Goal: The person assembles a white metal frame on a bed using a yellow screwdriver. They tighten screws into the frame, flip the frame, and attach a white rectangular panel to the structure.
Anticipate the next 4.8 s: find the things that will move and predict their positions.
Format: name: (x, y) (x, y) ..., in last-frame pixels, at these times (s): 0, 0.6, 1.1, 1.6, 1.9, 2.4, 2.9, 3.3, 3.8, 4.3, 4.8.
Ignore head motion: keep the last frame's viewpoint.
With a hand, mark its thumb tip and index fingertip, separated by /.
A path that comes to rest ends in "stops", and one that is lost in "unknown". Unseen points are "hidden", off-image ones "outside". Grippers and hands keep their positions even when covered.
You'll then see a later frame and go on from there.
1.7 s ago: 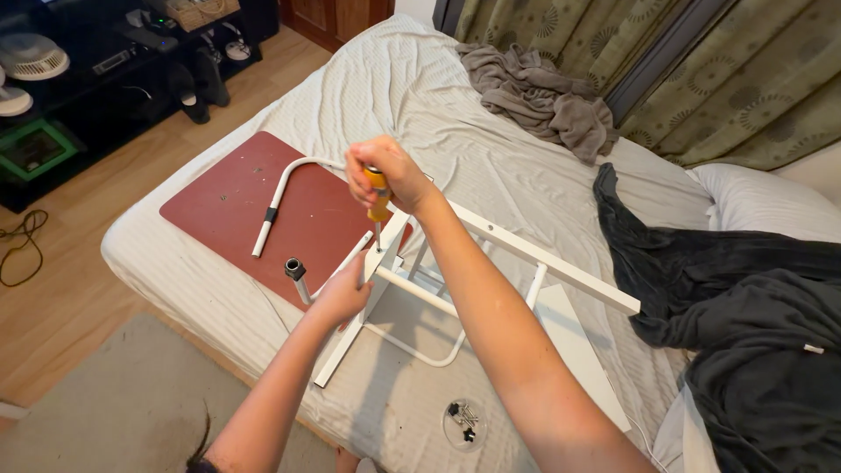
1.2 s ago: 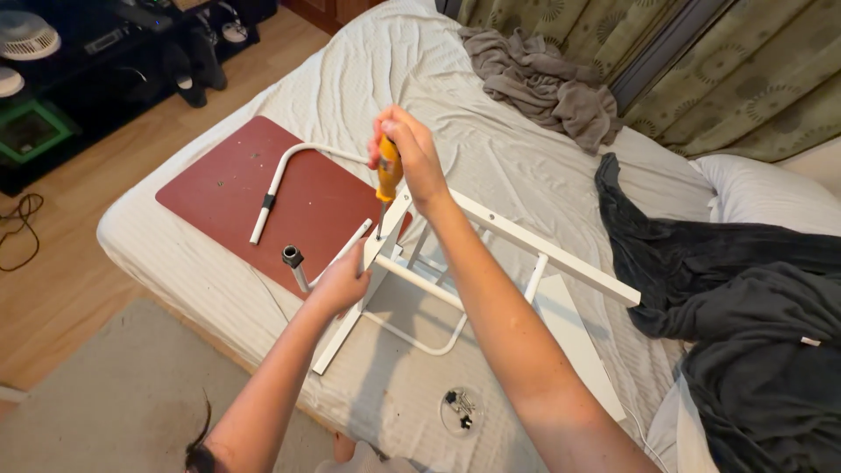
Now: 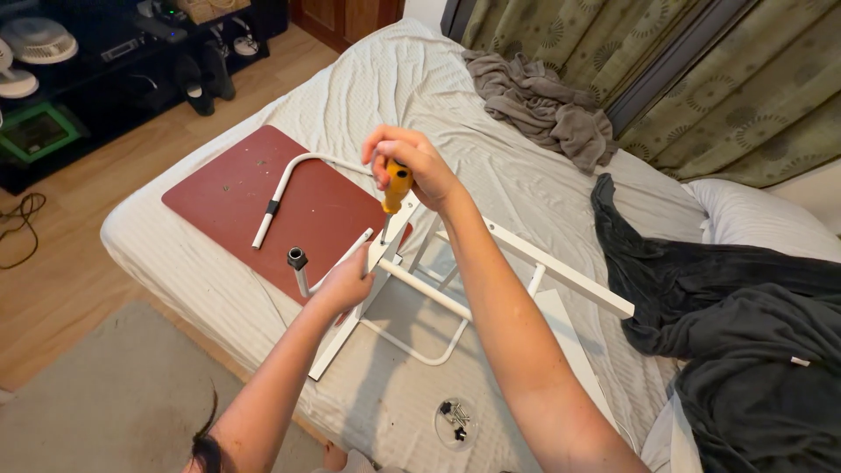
yellow screwdriver: (393, 197) (402, 203) (408, 206) (442, 170) (439, 165) (422, 153) (420, 165) (429, 161) (443, 182) (474, 270) (440, 381)
white metal frame with red shelf: (420, 285) (421, 286) (421, 284) (426, 285) (427, 285) (423, 283) (420, 290) (420, 282) (427, 286) (445, 292) (436, 292)
left hand: (373, 275)/(370, 239) (372, 277)/(367, 242) (372, 273)/(366, 238) (369, 274)/(364, 238) (372, 270)/(367, 235) (372, 275)/(371, 241) (371, 277)/(367, 242) (370, 273)/(367, 244) (370, 270)/(366, 237) (407, 272)/(408, 248) (414, 332)/(410, 326)
right hand: (383, 146)/(372, 161) (425, 118)/(416, 160) (426, 134)/(420, 168) (473, 103)/(461, 137) (466, 107)/(455, 139) (408, 105)/(402, 112) (423, 93)/(421, 128) (454, 91)/(438, 121) (440, 153)/(450, 160) (505, 282)/(491, 256) (450, 412)/(440, 384)

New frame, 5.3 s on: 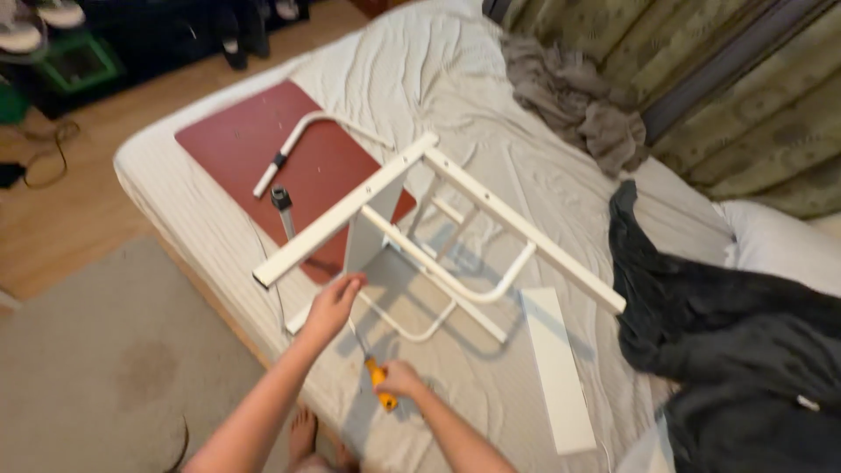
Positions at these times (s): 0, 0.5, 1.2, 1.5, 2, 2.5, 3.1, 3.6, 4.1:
yellow screwdriver: (374, 372) (375, 345) (365, 323) (367, 318) (378, 323) stops
white metal frame with red shelf: (414, 250) (420, 240) (418, 214) (419, 211) (424, 239) (413, 231) (452, 247) (472, 231) (480, 230)
left hand: (355, 277)/(360, 272) (347, 265)/(340, 246) (356, 265)/(347, 241) (350, 265)/(342, 243) (328, 255)/(330, 247) (306, 275)/(312, 269) (309, 310)/(315, 300) (331, 324)/(341, 317) (307, 278)/(308, 275)
right hand: (369, 388)/(375, 370) (369, 363)/(380, 351) (363, 342)/(370, 328) (365, 320)/(372, 308) (379, 243)/(372, 241) (365, 186)/(404, 190) (400, 193)/(411, 207) (485, 193)/(485, 201) (574, 225)/(568, 227)

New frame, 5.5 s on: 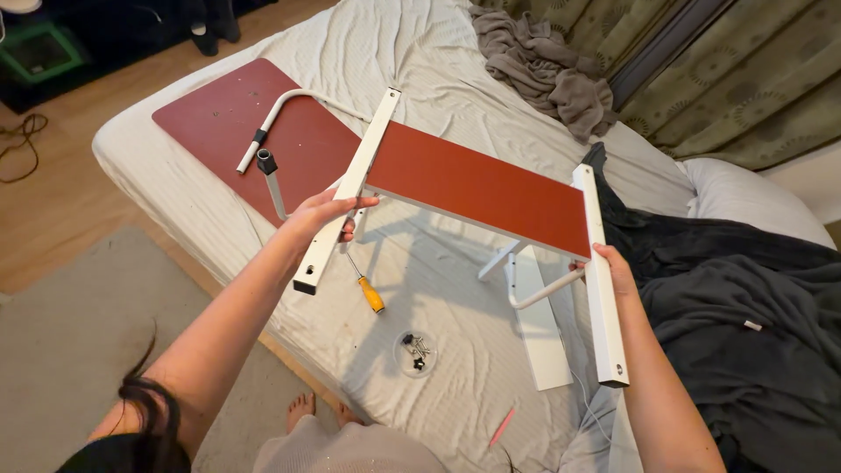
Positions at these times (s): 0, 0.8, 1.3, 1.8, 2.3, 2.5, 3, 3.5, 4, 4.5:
white metal frame with red shelf: (473, 204) (482, 197) (479, 190) (483, 208) (502, 226) (495, 239) (485, 272) (481, 286) (477, 287) (482, 293)
left hand: (354, 202)/(364, 193) (443, 178)/(440, 168) (482, 197)/(478, 165) (496, 216)/(495, 180) (524, 285)/(518, 250) (522, 309)/(520, 271) (510, 352)/(509, 308) (481, 318)/(483, 318) (422, 310)/(425, 312) (409, 317)/(410, 317)
right hand: (594, 245)/(577, 244) (566, 261)/(553, 265) (522, 243)/(507, 252) (516, 260)/(504, 264) (574, 185)/(553, 188) (538, 221)/(559, 210) (534, 273)/(556, 263) (528, 279)/(567, 257) (532, 290)/(552, 263) (526, 290)/(549, 281)

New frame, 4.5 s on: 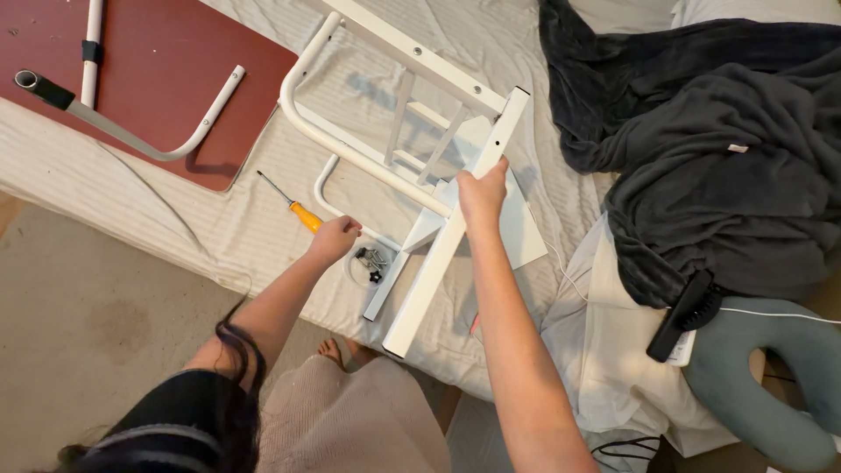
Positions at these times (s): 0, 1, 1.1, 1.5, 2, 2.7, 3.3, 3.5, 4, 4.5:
yellow screwdriver: (300, 212) (290, 205) (291, 209) (292, 212) (302, 224) (288, 244) (434, 195) (415, 174) (402, 145) (381, 122)
white metal frame with red shelf: (414, 191) (417, 196) (416, 201) (415, 199) (423, 188) (406, 178) stops
clear round container of screws and knobs: (371, 264) (371, 264) (371, 264) (371, 264) (371, 264) (371, 264) (371, 264) (371, 264) (365, 262) (359, 250)
left hand: (352, 231)/(355, 229) (316, 226)/(309, 211) (317, 226)/(309, 210) (311, 242)/(305, 232) (320, 245)/(306, 232) (287, 268)/(293, 237) (416, 235)/(405, 187) (370, 221)/(355, 186) (348, 248)/(340, 240) (337, 256)/(334, 258)
right hand: (462, 175)/(489, 156) (457, 168)/(471, 149) (454, 165)/(471, 143) (455, 165)/(472, 144) (472, 169)/(490, 151) (457, 158)/(503, 137) (429, 196)/(425, 196) (419, 179)/(416, 172) (412, 163)/(409, 158) (399, 150)/(403, 142)

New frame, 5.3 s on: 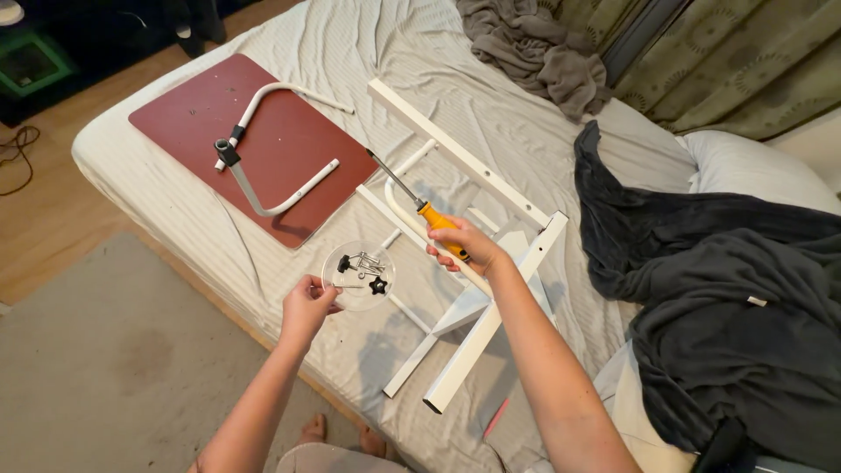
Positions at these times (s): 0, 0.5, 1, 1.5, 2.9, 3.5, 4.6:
yellow screwdriver: (431, 215) (447, 187) (424, 142) (415, 135) (494, 271) (547, 294) (446, 331)
white metal frame with red shelf: (460, 269) (461, 269) (413, 247) (409, 252) (389, 245) (407, 253) (398, 234)
clear round container of screws and knobs: (359, 275) (367, 223) (354, 183) (352, 192) (450, 309) (503, 312) (420, 337)
left hand: (337, 291)/(332, 292) (327, 226)/(326, 230) (309, 175)/(306, 183) (308, 185)/(307, 192) (425, 253)/(421, 243) (419, 260)/(410, 245) (358, 231)/(357, 200)
right hand: (433, 237)/(432, 234) (437, 201)/(440, 200) (411, 151)/(415, 153) (404, 144)/(410, 145) (481, 291)/(490, 289) (530, 309)/(539, 311) (454, 332)/(465, 322)

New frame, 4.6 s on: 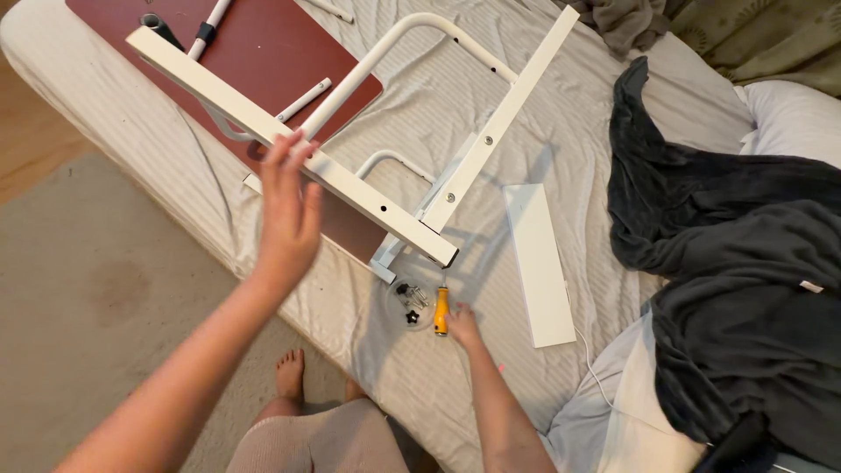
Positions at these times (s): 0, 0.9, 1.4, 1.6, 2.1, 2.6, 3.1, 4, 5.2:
white metal frame with red shelf: (374, 197) (336, 196) (337, 200) (337, 199) (343, 198) (343, 200) (344, 204) (339, 201) (366, 212)
left hand: (320, 190)/(318, 146) (284, 182)/(289, 157) (284, 180)/(284, 155) (288, 180)/(287, 155) (290, 177)/(284, 154) (289, 172)/(280, 151) (286, 174)/(283, 152) (289, 180)/(293, 155) (309, 150)/(281, 144)
right hand: (444, 304)/(458, 292) (372, 239)/(383, 220) (374, 238)/(385, 218) (375, 238)/(388, 219) (382, 241)/(388, 221) (380, 244)/(392, 220) (378, 244)/(389, 225) (376, 242)/(390, 230) (419, 295)/(419, 293)

